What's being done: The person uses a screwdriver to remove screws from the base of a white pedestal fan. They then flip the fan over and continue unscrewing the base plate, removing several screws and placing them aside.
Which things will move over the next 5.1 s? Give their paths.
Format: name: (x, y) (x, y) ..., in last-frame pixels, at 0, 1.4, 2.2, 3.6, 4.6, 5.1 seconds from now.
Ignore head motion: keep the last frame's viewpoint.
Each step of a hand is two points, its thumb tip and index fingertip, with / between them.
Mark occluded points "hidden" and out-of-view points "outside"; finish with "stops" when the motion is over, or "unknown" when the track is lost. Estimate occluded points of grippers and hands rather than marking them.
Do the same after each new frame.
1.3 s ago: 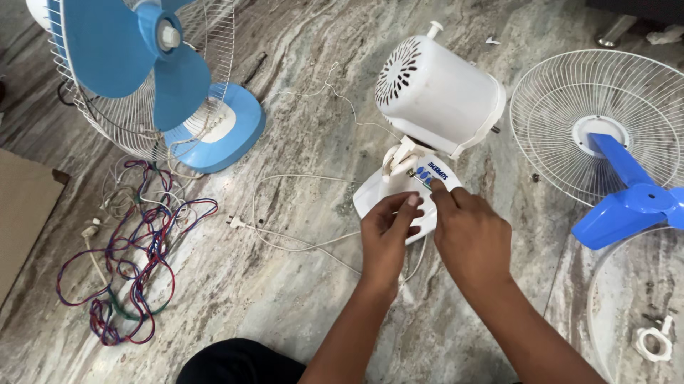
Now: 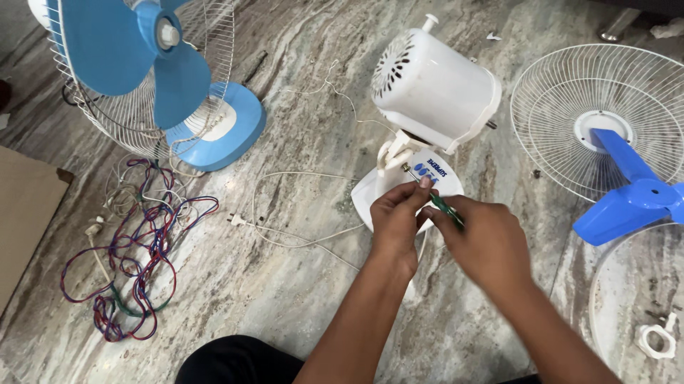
right hand: (432, 214)/(444, 208) (435, 222)/(450, 228) (432, 224)/(452, 233) (437, 214)/(451, 217) (447, 209)/(437, 234) (440, 229)/(458, 236)

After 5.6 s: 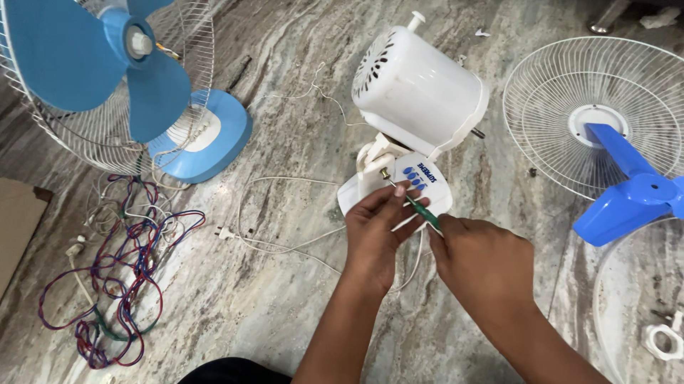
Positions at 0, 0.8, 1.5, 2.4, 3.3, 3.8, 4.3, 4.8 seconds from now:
green-handled screwdriver: (418, 207) (419, 214) (417, 215) (412, 213) (411, 218) (405, 214) (408, 216) (412, 217)
left hand: (399, 192)/(408, 189) (398, 188)/(403, 190) (400, 190)/(405, 193) (396, 188)/(402, 194) (399, 192)/(400, 199) stops
right hand: (433, 232)/(447, 232) (424, 232)/(439, 230) (423, 234)/(441, 241) (417, 235)/(431, 226) (410, 242)/(433, 250) (414, 237)/(416, 258) (404, 247)/(428, 251) (415, 244)/(441, 260)

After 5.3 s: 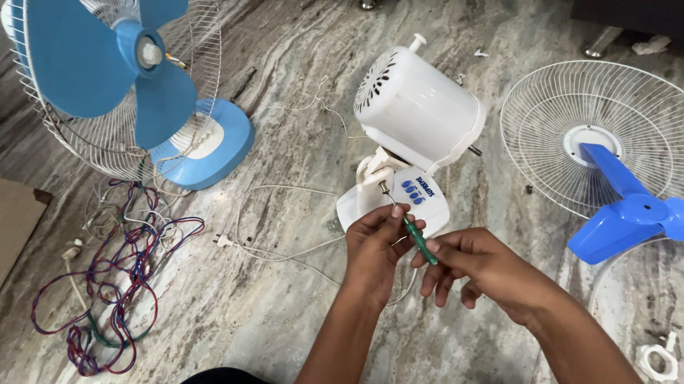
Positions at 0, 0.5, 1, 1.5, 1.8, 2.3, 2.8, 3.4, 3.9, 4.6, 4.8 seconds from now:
right hand: (429, 238)/(422, 266) (415, 259)/(428, 263) (416, 249)/(423, 274) (411, 253)/(416, 272) (418, 261)/(411, 274) (402, 270)/(418, 281) (407, 264)/(414, 278) (418, 259)/(412, 273) (401, 266)/(418, 283) (406, 269)/(426, 278) (415, 251)/(410, 273)

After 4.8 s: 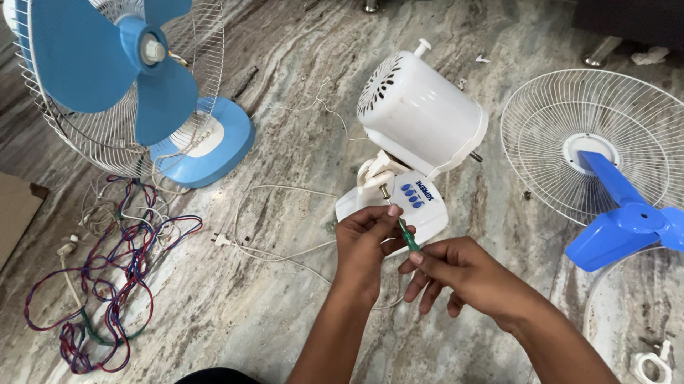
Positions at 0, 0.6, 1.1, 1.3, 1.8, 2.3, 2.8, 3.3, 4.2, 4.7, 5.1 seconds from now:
green-handled screwdriver: (407, 236) (404, 243) (406, 237) (402, 240) (404, 239) (410, 238) (408, 239) (446, 232) (474, 201) (654, 275) outside
brass bolt: (384, 192) (384, 191) (384, 191) (384, 191) (385, 191) (385, 191) (384, 192) (382, 192) (449, 214) hidden hidden
left hand: (395, 208)/(400, 213) (397, 211)/(400, 213) (393, 210)/(405, 211) (393, 210)/(400, 211) (398, 211)/(395, 215) (398, 212)/(404, 210) (396, 210)/(395, 212) (395, 210)/(395, 207) (449, 224)/(454, 213) (397, 230)/(404, 212) (390, 199)/(347, 132)
right hand: (412, 252)/(407, 274) (396, 280)/(415, 279) (415, 258)/(418, 271) (410, 260)/(409, 269) (408, 267)/(410, 269) (417, 257)/(410, 264) (407, 263)/(411, 264) (443, 251)/(452, 245) (447, 216)/(442, 210) (627, 281)/(638, 289) (673, 330)/outside

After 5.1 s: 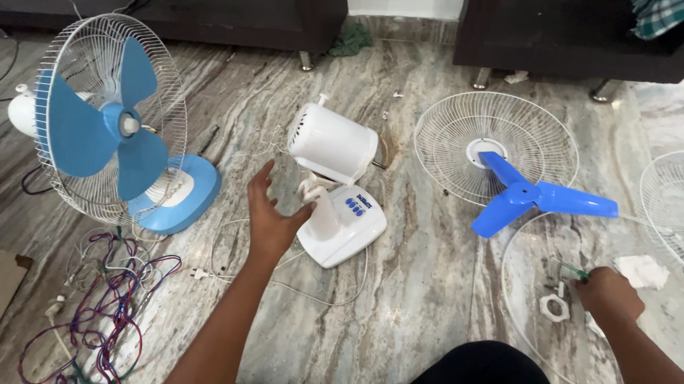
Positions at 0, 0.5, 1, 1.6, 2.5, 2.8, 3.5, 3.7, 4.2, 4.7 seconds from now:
green-handled screwdriver: (580, 274) (490, 244) (379, 207) (367, 202) hidden hidden (389, 241) (406, 235) (393, 212) (391, 215)
white fan base with black underside: (340, 224) (340, 224) (340, 224) (345, 229) (389, 200) (379, 210) (359, 257) (354, 255) stops
white fan motor housing: (332, 143) (332, 143) (326, 153) (332, 155) (420, 172) (431, 194) (340, 213) (340, 213) (345, 210) (347, 208)
left hand: (315, 208)/(273, 161) (319, 183)/(377, 109) (303, 189)/(331, 121) (322, 194)/(339, 117) (380, 203)/(374, 170) (378, 216)/(368, 185) (358, 270)/(337, 246) (337, 279)/(332, 249) (320, 201)/(334, 217) (334, 199)/(311, 208)
right hand: (574, 284)/(589, 287) (501, 207)/(492, 204) (382, 214)/(370, 233) (371, 207)/(360, 214) (396, 205)/(387, 204) (390, 213)/(382, 211) (390, 244)/(393, 242) (406, 239)/(407, 237) (380, 209)/(389, 225) (373, 210)/(389, 215)

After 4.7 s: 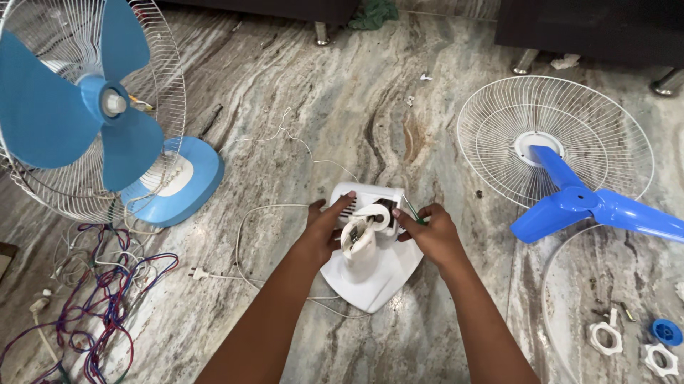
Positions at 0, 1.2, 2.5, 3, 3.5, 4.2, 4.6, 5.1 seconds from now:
green-handled screwdriver: (418, 218) (424, 197) (450, 192) hidden hidden (322, 268) (324, 260) (329, 256)
white fan base with black underside: (372, 266) (380, 259) (369, 221) (361, 219) (327, 214) (336, 219) (336, 220) (342, 220)
white fan motor housing: (367, 207) (360, 195) (340, 164) stops
left hand: (352, 196)/(323, 203) (369, 224)/(356, 214) (323, 170)/(351, 184) (265, 235)/(278, 202) (287, 235)/(280, 216) (308, 243)/(295, 224) (313, 244)/(294, 219) (319, 246)/(299, 221)
right hand: (398, 211)/(414, 217) (418, 197)/(407, 207) (432, 188)/(437, 194) (442, 185)/(432, 192) (419, 222)/(432, 198) (310, 262)/(309, 245) (315, 259)/(316, 241) (325, 259)/(322, 234)

